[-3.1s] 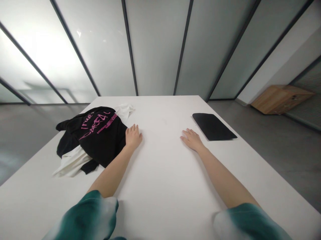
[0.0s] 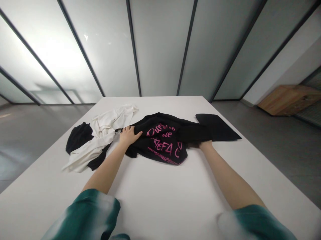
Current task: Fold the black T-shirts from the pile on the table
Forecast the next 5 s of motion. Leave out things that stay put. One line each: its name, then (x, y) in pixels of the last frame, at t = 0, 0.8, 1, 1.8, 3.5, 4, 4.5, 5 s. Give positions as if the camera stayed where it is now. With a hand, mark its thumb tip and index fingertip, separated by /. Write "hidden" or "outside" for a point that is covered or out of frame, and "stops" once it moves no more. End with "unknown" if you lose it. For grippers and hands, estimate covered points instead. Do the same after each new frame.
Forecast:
black T-shirt with pink lettering: (161, 137) (163, 140) (163, 140) (159, 131) (161, 134) (161, 134) (159, 135) (158, 135)
left hand: (142, 133)/(136, 128) (139, 127)/(135, 123) (141, 128)/(141, 123) (153, 122)/(152, 114) (144, 134)/(141, 127) (143, 133)/(141, 130) (154, 141)/(154, 136) (133, 134)/(132, 132)
right hand: (196, 127)/(190, 125) (207, 123)/(206, 119) (185, 129)/(184, 124) (176, 120)/(173, 114) unknown

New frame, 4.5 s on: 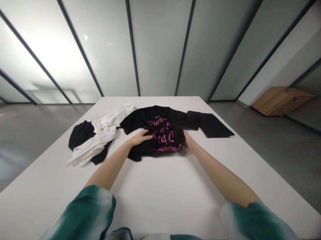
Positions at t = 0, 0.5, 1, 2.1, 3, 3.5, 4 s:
black T-shirt with pink lettering: (159, 131) (157, 132) (158, 134) (159, 136) (160, 119) (161, 121) (161, 126)
left hand: (153, 137)/(153, 133) (133, 132)/(132, 130) (141, 152)/(140, 132) (140, 148)/(136, 139) (145, 122)/(142, 120) (148, 135)/(146, 130) (122, 113)/(121, 116)
right hand: (176, 131)/(172, 128) (197, 130)/(199, 130) (180, 154)/(186, 134) (184, 149)/(185, 141) (176, 124)/(178, 120) (185, 124)/(184, 127) (206, 110)/(206, 111)

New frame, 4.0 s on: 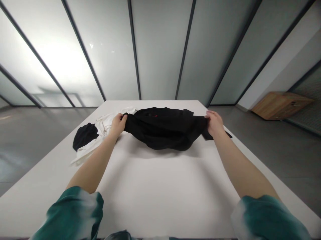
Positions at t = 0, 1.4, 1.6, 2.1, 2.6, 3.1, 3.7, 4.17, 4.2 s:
black T-shirt with pink lettering: (161, 128) (162, 141) (163, 140) (164, 141) (164, 138) (165, 138) (165, 140) (167, 147) (167, 147)
left hand: (125, 116)/(124, 118) (136, 144)/(130, 144) (131, 146)/(129, 150) (131, 160)/(127, 157) (130, 143)/(132, 144) (138, 157)/(141, 152) (135, 154)/(133, 145) (117, 171)/(124, 166) (117, 175)/(124, 168)
right hand: (204, 113)/(204, 114) (195, 145)/(202, 146) (201, 146)/(205, 149) (201, 156)/(204, 157) (203, 147)/(199, 146) (206, 140)/(204, 141) (216, 157)/(210, 150) (238, 172)/(237, 170) (236, 175)/(235, 174)

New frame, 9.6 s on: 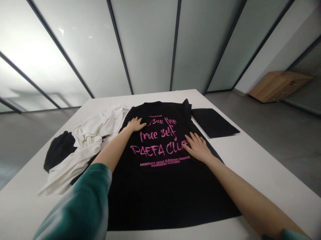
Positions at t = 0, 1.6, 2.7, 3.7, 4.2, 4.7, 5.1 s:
black T-shirt with pink lettering: (159, 149) (164, 149) stops
left hand: (146, 123)/(141, 118) (154, 132)/(151, 125) stops

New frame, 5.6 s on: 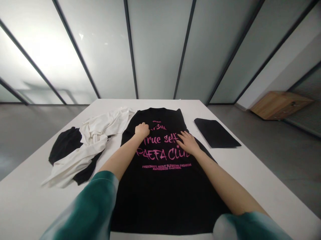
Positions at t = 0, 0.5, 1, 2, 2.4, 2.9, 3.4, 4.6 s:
left hand: (147, 129)/(147, 129) (153, 119)/(153, 119) (154, 123)/(152, 125) (155, 125)/(154, 118) (148, 122)/(152, 116) (147, 115)/(144, 111) (153, 129)/(148, 122) (126, 152)/(122, 144)
right hand: (177, 141)/(177, 135) (177, 141)/(176, 135) (176, 141)/(177, 135) (176, 141)/(177, 135) (176, 141)/(177, 135) (176, 141)/(176, 135) (176, 141)/(177, 134) (207, 154)/(205, 151)

